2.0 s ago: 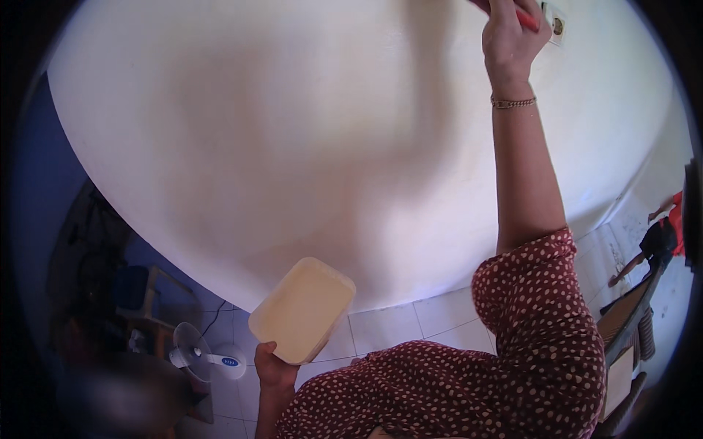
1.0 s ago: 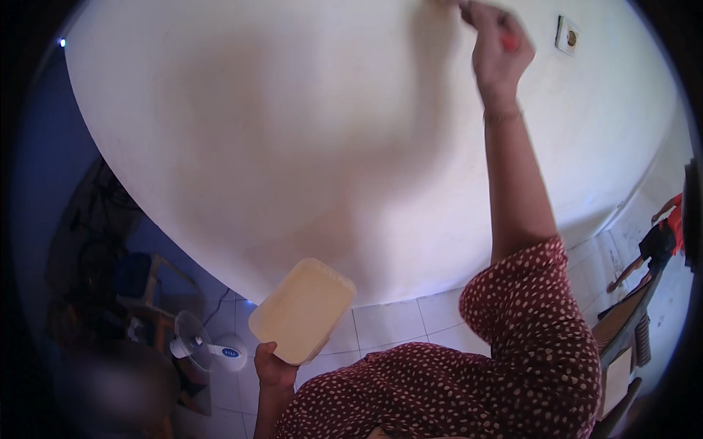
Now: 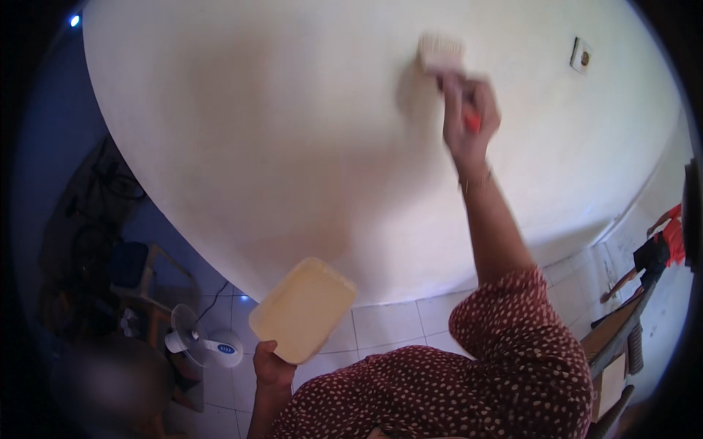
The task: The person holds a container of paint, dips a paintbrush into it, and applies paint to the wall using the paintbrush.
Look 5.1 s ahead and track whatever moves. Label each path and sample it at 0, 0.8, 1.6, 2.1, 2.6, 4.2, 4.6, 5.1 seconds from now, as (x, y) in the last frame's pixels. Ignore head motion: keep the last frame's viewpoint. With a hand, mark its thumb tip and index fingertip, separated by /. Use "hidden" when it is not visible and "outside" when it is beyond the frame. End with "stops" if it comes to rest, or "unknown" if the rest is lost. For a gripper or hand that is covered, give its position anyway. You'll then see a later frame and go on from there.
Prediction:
cream plastic paint container: (303, 309) (292, 313) (282, 314) (271, 313) (272, 314) (304, 288) (322, 275) (333, 272)
red-handled paintbrush: (453, 79) (427, 10) (354, 27) (363, 249) (305, 21) (439, 193) outside (477, 189)
left hand: (273, 342)/(281, 312) (261, 343)/(272, 315) (253, 344)/(262, 317) (244, 341)/(254, 317) (245, 343)/(255, 320) (281, 318)/(288, 290) (300, 305)/(304, 277) (310, 301)/(312, 273)
right hand: (452, 84)/(453, 95) (423, 15)/(426, 21) (343, 18)/(357, 24) (358, 250)/(365, 252) (279, 21)/(295, 24) (444, 186)/(442, 183) outside (477, 202)/(475, 197)

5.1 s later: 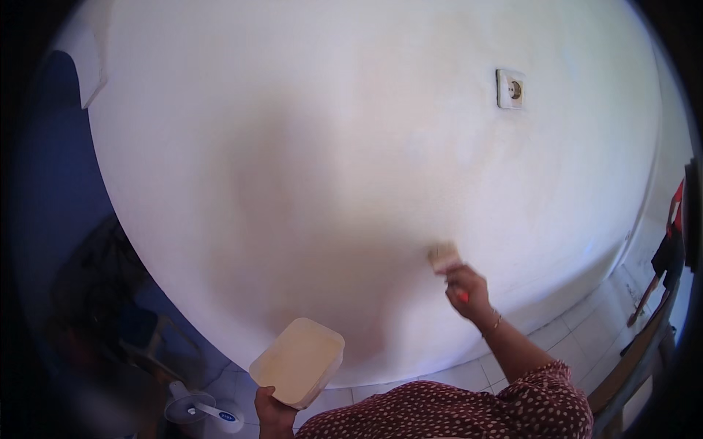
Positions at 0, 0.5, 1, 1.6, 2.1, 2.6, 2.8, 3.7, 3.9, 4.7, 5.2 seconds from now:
cream plastic paint container: (298, 362) (307, 355) (304, 360) (306, 357) (303, 363) (307, 361) (305, 370) (272, 366) (251, 378) (230, 381) (229, 387)
red-handled paintbrush: (450, 271) (492, 181) (477, 187) (518, 66) (518, 190) (489, 156) (500, 253) (442, 127) (421, 263) (432, 420) (431, 424)
left hand: (272, 388)/(280, 361) (278, 381)/(288, 357) (278, 385)/(285, 361) (278, 383)/(285, 358) (275, 386)/(284, 362) (276, 386)/(285, 363) (277, 395)/(286, 371) (242, 391)/(255, 370) (223, 401)/(235, 382) (203, 398)/(219, 382) (201, 404)/(216, 388)
right hand: (452, 285)/(448, 280) (502, 193)/(494, 190) (481, 193)/(478, 195) (526, 62)/(515, 63) (535, 181)/(523, 177) (493, 155)/(489, 155) (507, 242)/(501, 246) (456, 135)/(452, 133) (421, 271)/(417, 266) (431, 412)/(438, 414) (425, 419)/(433, 424)

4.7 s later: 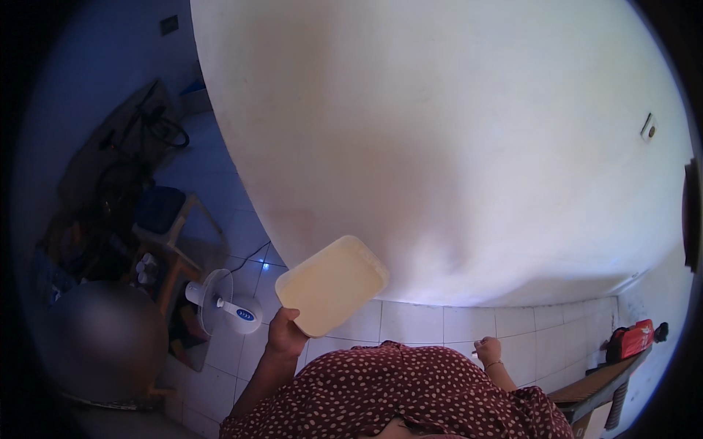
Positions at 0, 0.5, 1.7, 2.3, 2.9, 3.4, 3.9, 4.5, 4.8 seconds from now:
cream plastic paint container: (332, 285) (330, 294) (413, 307) (433, 304) (467, 306) (486, 313) (486, 312) (480, 300) (468, 298)
red-handled paintbrush: (476, 350) (477, 354) (503, 356) (520, 330) (601, 289) (556, 297) (557, 281) (539, 286) (531, 286)
left hand: (294, 311)/(308, 286) (289, 320)/(304, 294) (376, 341)/(378, 307) (399, 337)/(402, 304) (435, 334)/(436, 301) (458, 339)/(461, 307) (458, 337)/(459, 307) (449, 328)/(451, 296) (435, 325)/(440, 294)
right hand: (478, 342)/(481, 346) (475, 348)/(479, 354) (503, 349)/(505, 356) (520, 327)/(522, 333) (632, 276)/(623, 275) (552, 288)/(556, 292) (567, 270)/(567, 271) (567, 268)/(558, 277) (561, 270)/(549, 278)

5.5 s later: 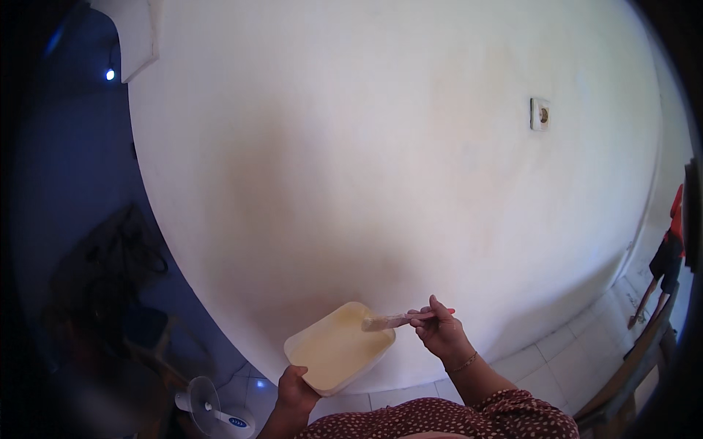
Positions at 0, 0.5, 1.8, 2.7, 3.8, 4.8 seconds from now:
cream plastic paint container: (339, 348) (334, 349) (299, 351) (278, 351) (252, 367) (253, 373)
red-handled paintbrush: (406, 318) (404, 304) (412, 261) (542, 28) (501, 61) (521, 100)
left hand: (304, 369)/(319, 344) (303, 366)/(317, 345) (269, 376)/(278, 348) (261, 374)/(267, 356) (233, 391)/(239, 378) (232, 398)/(239, 384)
right hand: (436, 296)/(423, 310) (441, 281)/(422, 296) (459, 241)/(438, 253) (556, 15)/(552, 15) (502, 29)/(507, 41) (516, 57)/(525, 68)

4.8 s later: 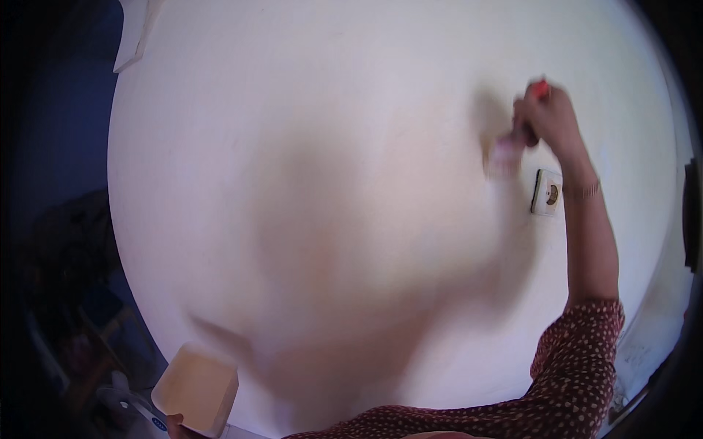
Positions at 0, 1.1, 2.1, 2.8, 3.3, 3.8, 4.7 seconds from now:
cream plastic paint container: (197, 391) hidden (191, 376) (191, 381) (197, 380) (200, 383) (209, 392)
red-handled paintbrush: (516, 137) (471, 135) (450, 197) (441, 21) (433, 213) (457, 145) (484, 35)
right hand: (519, 96)/(525, 107) (474, 88)/(483, 100) (459, 156)/(467, 161) (443, 22)/(441, 18) (452, 216)/(444, 212) outside (464, 34)/(458, 32)

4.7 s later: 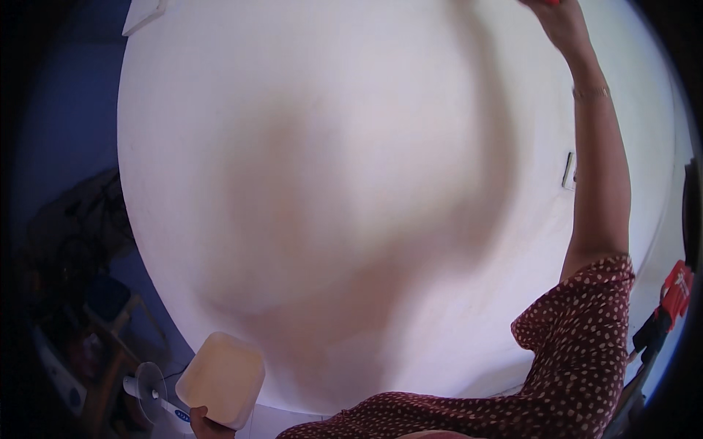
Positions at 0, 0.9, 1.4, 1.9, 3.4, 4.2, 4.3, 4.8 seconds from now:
cream plastic paint container: (222, 380) (223, 367) (212, 385) (205, 394) (196, 367) (164, 331) (183, 338) (169, 327)
red-handled paintbrush: (546, 2) hidden outside outside outside outside outside (503, 117)
left hand: (200, 399)/(204, 381) (202, 397)/(208, 380) (195, 417)/(199, 397) (187, 423)/(191, 403) (164, 399)/(178, 367) (122, 351)/(142, 328) (137, 357)/(156, 332) (131, 349)/(151, 327)
right hand: outside outside outside (507, 7)/(498, 2) outside outside (468, 9)/(458, 5) (528, 142)/(527, 135)

